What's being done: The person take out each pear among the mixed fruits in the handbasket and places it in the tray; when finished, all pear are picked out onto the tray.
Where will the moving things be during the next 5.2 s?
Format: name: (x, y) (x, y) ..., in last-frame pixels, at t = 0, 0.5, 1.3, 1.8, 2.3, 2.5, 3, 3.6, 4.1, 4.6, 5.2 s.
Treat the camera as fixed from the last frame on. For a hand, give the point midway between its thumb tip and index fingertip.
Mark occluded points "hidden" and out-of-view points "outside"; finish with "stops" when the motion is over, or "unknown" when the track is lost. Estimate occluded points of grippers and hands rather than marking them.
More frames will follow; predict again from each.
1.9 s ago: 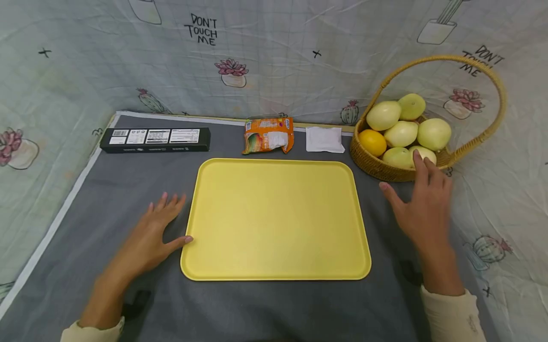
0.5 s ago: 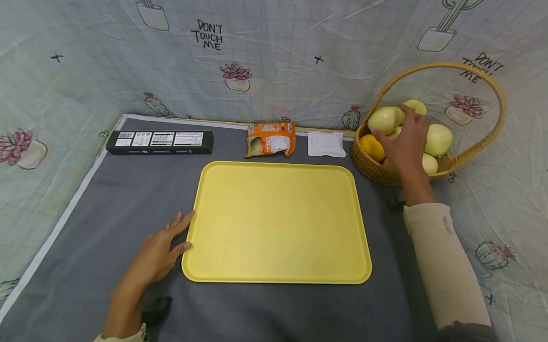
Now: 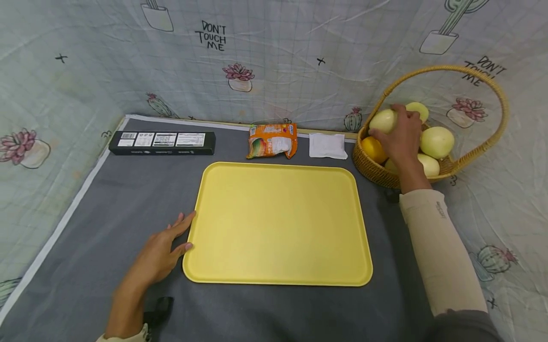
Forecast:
pale green pear: (384, 123) (386, 119) (356, 148) (340, 173) (338, 177) stops
right hand: (382, 115) (384, 114) (352, 145) (335, 171) (334, 176) (335, 176) (336, 174) (369, 143) (399, 117) (412, 109) (412, 107)

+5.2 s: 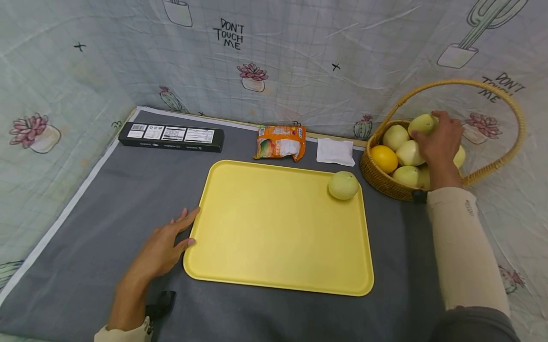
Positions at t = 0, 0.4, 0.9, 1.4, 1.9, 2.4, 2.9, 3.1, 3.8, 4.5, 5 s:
pale green pear: (422, 126) (423, 127) (425, 123) (397, 131) (353, 151) (320, 171) (308, 182) stops
right hand: (425, 118) (425, 119) (427, 117) (397, 129) (353, 151) (318, 171) (303, 179) (305, 176) (341, 152) (429, 131) (449, 135)

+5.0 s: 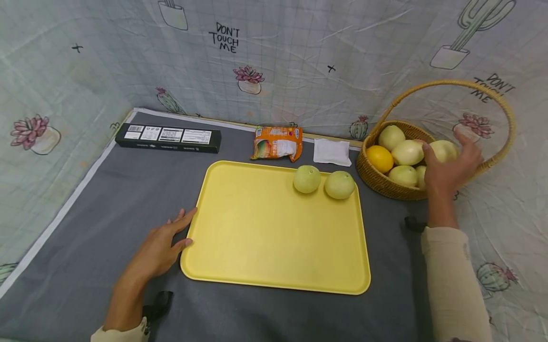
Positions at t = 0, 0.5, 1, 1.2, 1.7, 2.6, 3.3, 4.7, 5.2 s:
large pale yellow-green pear: (442, 153) (441, 154) (441, 153) (442, 152) (440, 150) (378, 136) (305, 159) (269, 173) (268, 174)
right hand: (442, 135) (442, 140) (442, 143) (443, 143) (439, 141) (378, 132) (300, 157) (261, 172) (261, 171)

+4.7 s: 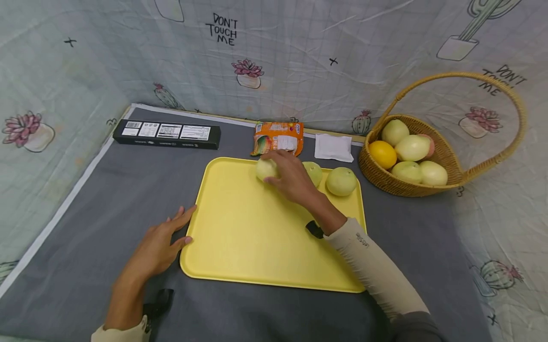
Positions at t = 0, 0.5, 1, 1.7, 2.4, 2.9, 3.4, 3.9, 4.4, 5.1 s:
pale yellow-green pear: (413, 148) (413, 148) (413, 148) (413, 148) (413, 148) (412, 149) (412, 148) (418, 142) (402, 133) (333, 133)
right hand: (260, 169) (261, 169) (271, 159) (349, 136) (406, 135) (416, 138) (412, 138) (417, 133) (401, 126) (329, 130)

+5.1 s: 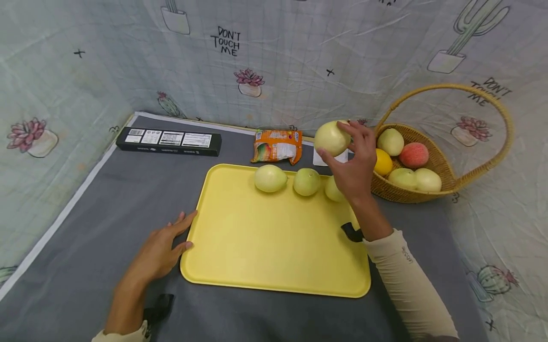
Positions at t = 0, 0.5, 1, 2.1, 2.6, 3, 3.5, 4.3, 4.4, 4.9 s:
pale yellow-green pear: (332, 139) (297, 150) (259, 160) (230, 174) (230, 178) (230, 181) (227, 176) stops
right hand: (328, 136) (290, 148) (251, 160) (220, 175) (220, 173) (221, 176) (221, 173) (290, 146) (307, 144) (370, 144)

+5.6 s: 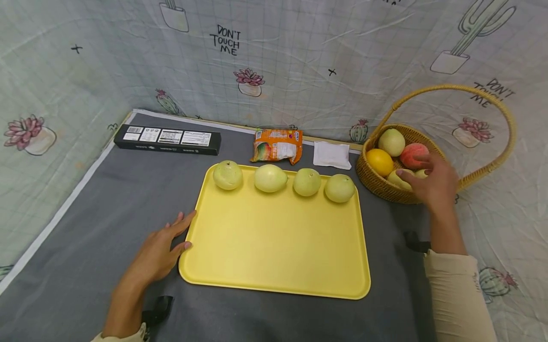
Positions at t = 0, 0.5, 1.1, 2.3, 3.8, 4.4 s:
pale green pear: (400, 179) (402, 177) (411, 168) (348, 222) (343, 223) (343, 223)
right hand: (407, 164) (396, 172) (412, 158) (342, 221) (376, 159) (396, 127)

